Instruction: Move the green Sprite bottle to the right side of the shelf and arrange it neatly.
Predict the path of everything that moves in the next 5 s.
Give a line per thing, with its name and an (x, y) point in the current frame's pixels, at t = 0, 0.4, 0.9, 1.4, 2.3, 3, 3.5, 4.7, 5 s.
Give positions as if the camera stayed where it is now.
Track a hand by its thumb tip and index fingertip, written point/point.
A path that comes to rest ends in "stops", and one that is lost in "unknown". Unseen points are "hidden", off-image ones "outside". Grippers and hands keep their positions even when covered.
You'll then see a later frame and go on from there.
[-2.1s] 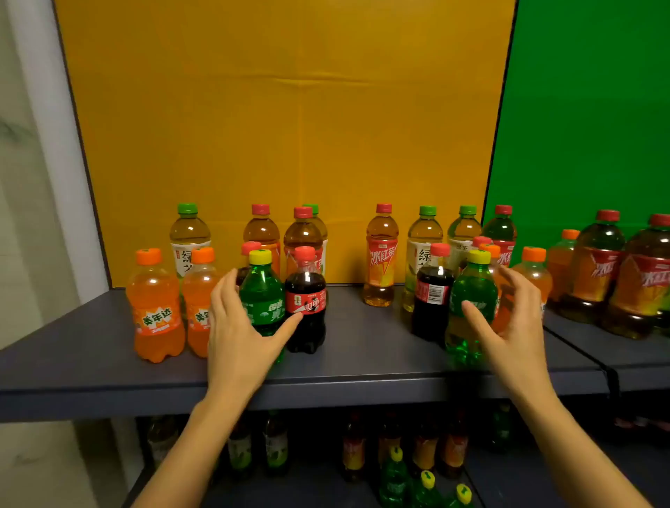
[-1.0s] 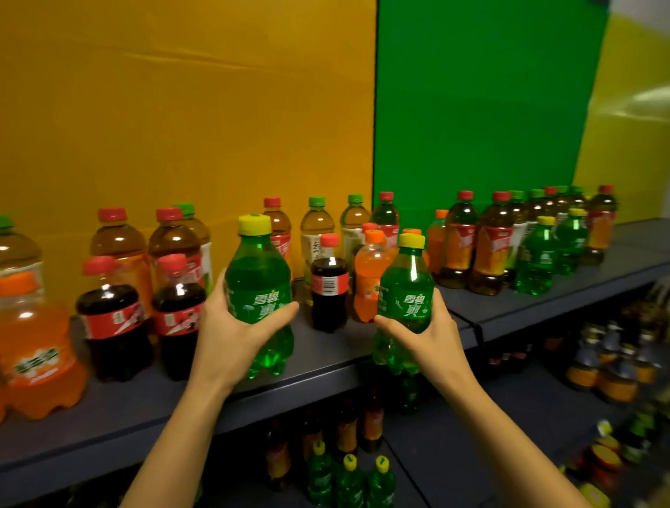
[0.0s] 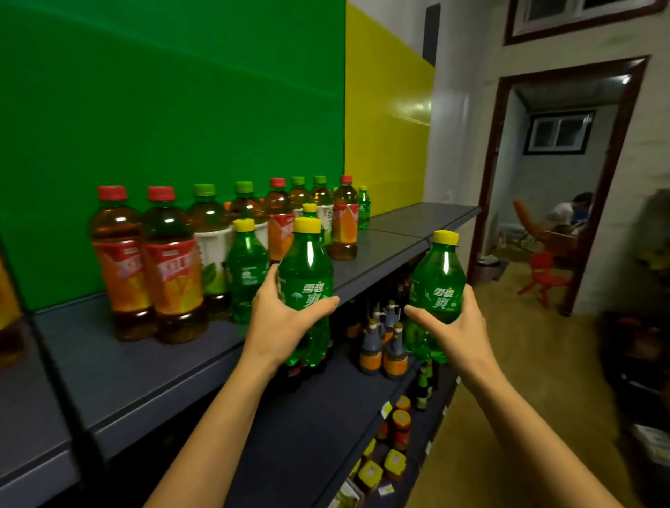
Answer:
green Sprite bottle: (307, 293) (383, 251) (398, 222) (380, 212) (350, 218) (346, 215) stops
green Sprite bottle: (437, 297) (458, 256) (445, 222) (404, 211) (358, 214) stops
green Sprite bottle: (247, 272) (247, 272) (247, 272) (247, 272) (247, 272) (247, 272) (247, 272) (250, 275) (301, 248)
green Sprite bottle: (310, 213) (310, 213) (310, 213) (310, 213) (310, 213) (310, 213) (310, 213) (319, 239) (354, 229)
left hand: (339, 298)/(315, 264) (404, 255)/(387, 236) (416, 224)/(395, 211) (393, 213)/(370, 202) (358, 225)/(339, 218) (352, 222)/(335, 214) (379, 225)/(374, 228) (274, 278)/(242, 268) (323, 256)/(295, 241)
right hand: (405, 306)/(432, 280) (435, 265)/(456, 247) (430, 231)/(442, 216) (396, 219)/(397, 204) (357, 221)/(357, 205) (353, 222)/(354, 206) (379, 213)/(384, 206) (305, 258)/(307, 233) (340, 243)/(327, 225)

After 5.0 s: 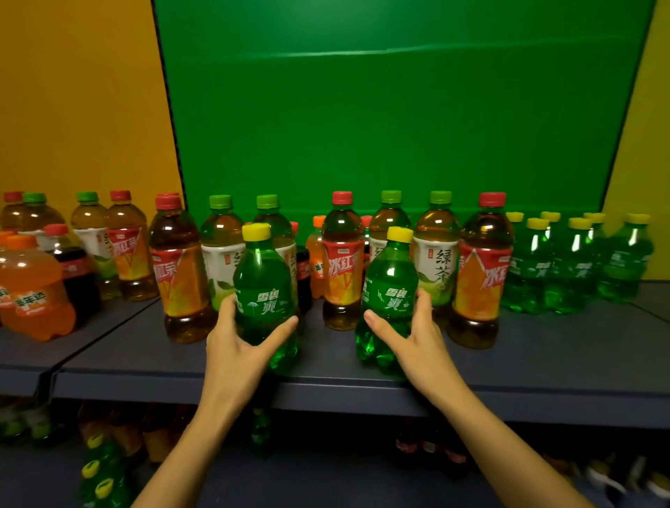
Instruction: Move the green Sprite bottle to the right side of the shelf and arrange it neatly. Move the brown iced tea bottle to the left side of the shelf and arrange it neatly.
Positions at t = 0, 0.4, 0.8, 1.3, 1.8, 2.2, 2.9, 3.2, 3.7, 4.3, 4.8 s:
green Sprite bottle: (265, 299) (465, 246) (649, 245) (647, 270) (636, 274) (641, 272) (609, 268) (609, 268) (609, 268) (609, 268) hidden
green Sprite bottle: (389, 300) (586, 243) outside outside outside outside outside outside hidden hidden hidden
brown iced tea bottle with red cap: (483, 270) (483, 270) (483, 270) (483, 270) (483, 270) (483, 270) (483, 270) (483, 270) (482, 272) (484, 277) (410, 273)
brown iced tea bottle with red cap: (342, 262) (342, 262) (342, 262) (342, 262) (342, 262) (342, 262) (342, 262) (342, 262) (342, 262) (340, 265) (265, 274)
left hand: (299, 323)/(270, 285) (496, 289)/(451, 242) outside/(615, 244) outside/(624, 272) (668, 291)/(602, 248) (663, 271)/(628, 218) (617, 278)/(593, 254) (572, 282)/(558, 277) (381, 282)/(338, 254) (366, 275)/(333, 265) (302, 281)/(265, 253)
right hand: (364, 315)/(393, 276) (533, 266)/(551, 225) outside outside (669, 297)/outside (658, 300)/outside (651, 279)/outside (648, 265)/(654, 249) (457, 292)/(477, 243) (448, 288)/(470, 259) (374, 287)/(382, 251)

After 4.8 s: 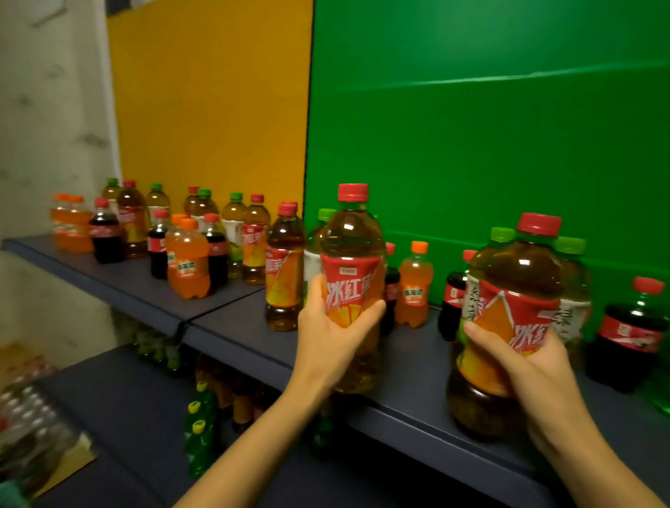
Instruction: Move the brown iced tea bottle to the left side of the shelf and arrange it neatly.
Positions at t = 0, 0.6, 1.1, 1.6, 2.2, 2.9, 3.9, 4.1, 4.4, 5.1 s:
brown iced tea bottle with red cap: (509, 327) (250, 291) (229, 247) (237, 224) (259, 223) (248, 233) stops
brown iced tea bottle with red cap: (352, 289) (113, 290) (127, 258) (207, 254) (217, 250) (214, 246) stops
orange Mirinda bottle: (176, 251) (176, 251) (176, 251) (176, 251) (176, 251) (176, 251) (157, 252) (148, 251) (134, 252) (285, 315)
orange Mirinda bottle: (189, 259) (189, 259) (189, 259) (189, 259) (189, 259) (189, 259) (185, 256) (176, 257) (161, 265) (378, 359)
left hand: (385, 304)/(355, 270) (144, 295)/(122, 273) (143, 270)/(138, 243) (219, 265)/(209, 243) (228, 262)/(219, 237) (161, 245)/(164, 229) (165, 249)/(160, 224) (156, 248)/(158, 232) (145, 245)/(145, 233) (304, 317)/(312, 288)
right hand: (461, 330)/(481, 294) (205, 300)/(243, 272) (197, 242)/(242, 230) (202, 224)/(255, 230) (239, 245)/(249, 238) (204, 233)/(213, 216) (165, 248)/(201, 245) (157, 249)/(186, 249) (140, 247)/(177, 252) (352, 333)/(391, 326)

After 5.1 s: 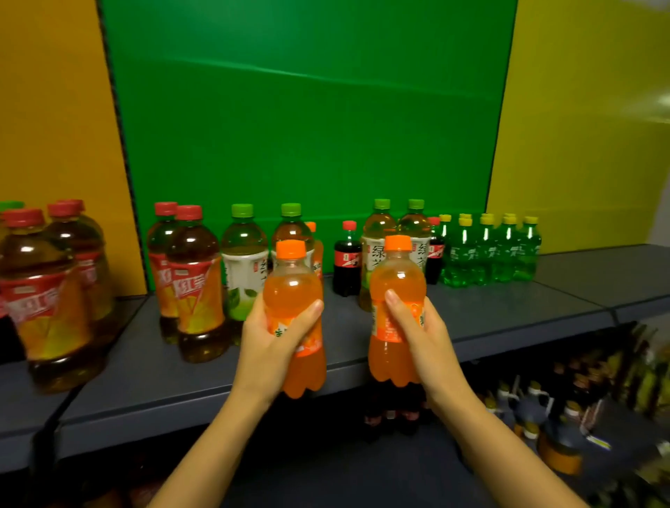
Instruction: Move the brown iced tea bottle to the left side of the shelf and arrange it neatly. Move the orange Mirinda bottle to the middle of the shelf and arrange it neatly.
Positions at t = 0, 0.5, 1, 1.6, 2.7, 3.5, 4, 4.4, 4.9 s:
orange Mirinda bottle: (294, 319) (406, 295) (442, 278) (451, 269) (434, 273) (434, 273) (434, 273) hidden hidden
orange Mirinda bottle: (397, 311) (464, 285) (467, 269) (450, 257) (447, 250) hidden hidden hidden hidden
green tea bottle with white label: (245, 272) (245, 272) (245, 272) (245, 272) (245, 272) (257, 273) (262, 279) (177, 305) outside
green tea bottle with white label: (292, 230) (292, 230) (292, 230) (292, 230) (292, 230) (311, 267) (324, 268) (283, 271) outside
left hand: (332, 308)/(306, 283) (432, 289)/(409, 264) (468, 276)/(438, 258) (472, 275)/(433, 256) (254, 299)/(229, 283) (284, 300)/(239, 269) (292, 294)/(252, 274) (223, 306)/(178, 292) outside
right hand: (391, 297)/(382, 287) (457, 272)/(452, 270) (458, 265)/(462, 260) (443, 268)/(446, 251) (321, 275)/(324, 255) (293, 307)/(307, 275) (297, 294)/(304, 276) (247, 305)/(259, 275) outside

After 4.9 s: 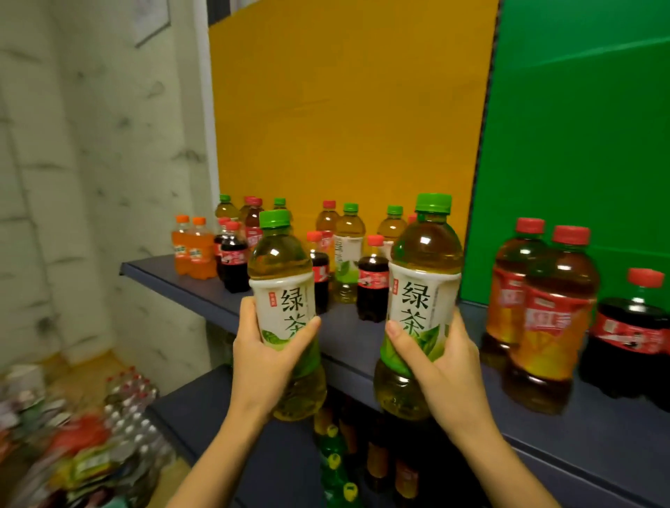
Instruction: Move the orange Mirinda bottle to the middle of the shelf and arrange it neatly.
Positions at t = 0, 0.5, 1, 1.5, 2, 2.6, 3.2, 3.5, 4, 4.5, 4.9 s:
orange Mirinda bottle: (183, 245) (183, 245) (183, 245) (183, 245) (183, 245) (183, 245) (183, 245) (189, 244) (176, 242) (183, 242) (251, 282)
orange Mirinda bottle: (202, 249) (202, 249) (202, 249) (202, 249) (202, 249) (202, 249) (202, 249) (198, 248) (180, 249) (198, 269) (293, 341)
green tea bottle with white label: (286, 315) (118, 294) (89, 250) (113, 236) (148, 231) (177, 227) (156, 222) (156, 222) (156, 222) hidden hidden
green tea bottle with white label: (420, 307) (229, 282) (164, 244) (149, 233) (150, 234) (172, 231) (169, 231) (169, 231) (169, 231) hidden hidden
left hand: (321, 323)/(288, 303) (146, 303)/(122, 282) (112, 254)/(91, 242) (129, 239)/(113, 230) (157, 236)/(151, 226) (179, 234)/(182, 227) (163, 239)/(163, 220) (190, 252)/(190, 238) (179, 251)/(178, 242) (180, 256)/(188, 237) (243, 303)/(259, 273)
right hand: (389, 332)/(410, 301) (198, 295)/(224, 275) (135, 251)/(169, 234) (129, 241)/(153, 228) (135, 239)/(161, 227) (159, 239)/(188, 230) (180, 236)/(196, 219) (180, 241)/(197, 222) (162, 243)/(184, 224) (179, 261)/(208, 236) (268, 327)/(328, 292)

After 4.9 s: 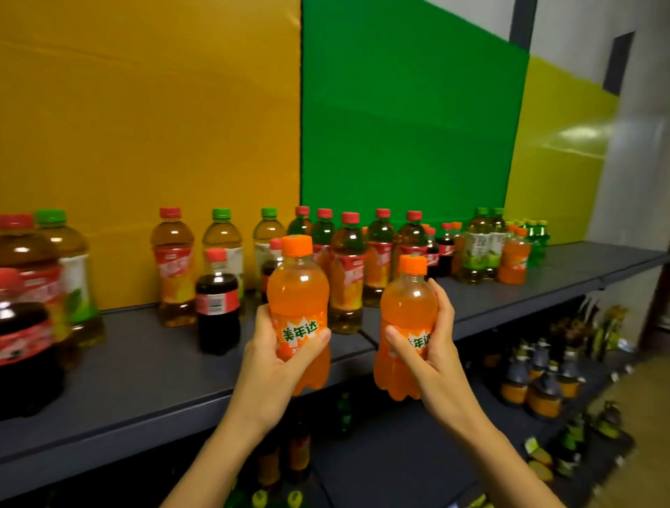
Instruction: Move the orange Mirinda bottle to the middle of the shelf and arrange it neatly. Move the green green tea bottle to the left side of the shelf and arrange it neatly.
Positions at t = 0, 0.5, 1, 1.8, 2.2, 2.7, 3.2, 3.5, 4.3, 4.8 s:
orange Mirinda bottle: (298, 314) (450, 283) (504, 272) (513, 256) (505, 260) (505, 260) (505, 260) (505, 260) hidden hidden
orange Mirinda bottle: (407, 328) (516, 300) (565, 276) (543, 252) (548, 251) (548, 251) (548, 251) (548, 251) hidden hidden
green tea bottle with white label: (477, 246) (477, 246) (477, 246) (477, 246) (477, 246) (478, 245) (477, 243) (487, 214) (450, 238) (305, 292)
green tea bottle with white label: (496, 241) (496, 241) (496, 241) (496, 241) (496, 241) (494, 227) (495, 226) (507, 199) (486, 227) (386, 255)
left hand: (337, 332)/(303, 299) (475, 297)/(453, 273) (522, 281)/(508, 270) (538, 258)/(507, 250) (535, 254)/(498, 248) (489, 244)/(463, 229) (488, 243)/(466, 234) (497, 214)/(476, 205) (465, 234)/(433, 215) (335, 280)/(285, 255)
right hand: (391, 329)/(429, 272) (504, 299)/(535, 262) (554, 274)/(580, 248) (533, 255)/(540, 238) (559, 237)/(558, 222) (497, 225)/(487, 206) (496, 229)/(486, 222) (504, 190)/(499, 174) (480, 200)/(474, 191) (375, 223)/(363, 204)

